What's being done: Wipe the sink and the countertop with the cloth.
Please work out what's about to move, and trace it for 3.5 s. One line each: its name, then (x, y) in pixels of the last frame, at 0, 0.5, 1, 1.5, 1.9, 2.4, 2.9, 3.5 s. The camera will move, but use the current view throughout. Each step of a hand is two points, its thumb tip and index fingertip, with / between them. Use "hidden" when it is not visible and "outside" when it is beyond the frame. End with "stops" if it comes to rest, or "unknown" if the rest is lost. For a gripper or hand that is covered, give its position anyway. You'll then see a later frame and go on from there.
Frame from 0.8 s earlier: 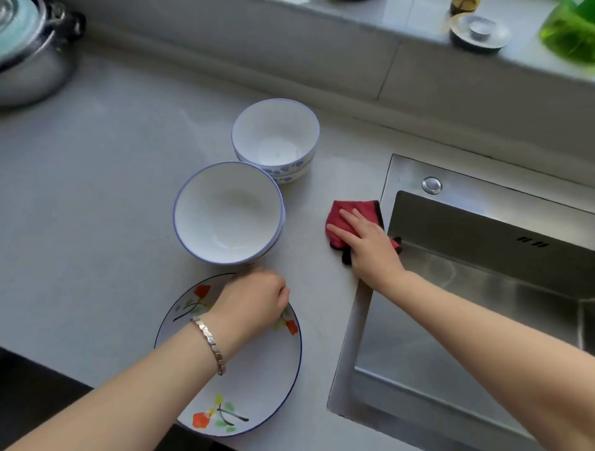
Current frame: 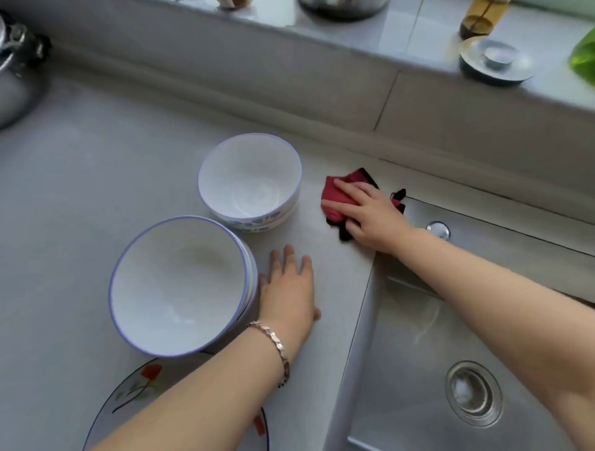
red cloth with black trim: (353, 201) (383, 206) outside outside outside outside outside outside
left hand: (314, 306)/(304, 247) (315, 306)/(304, 249) (286, 378)/(306, 339) outside outside outside outside outside
right hand: (348, 220)/(323, 201) (365, 212)/(361, 188) outside outside outside outside outside outside

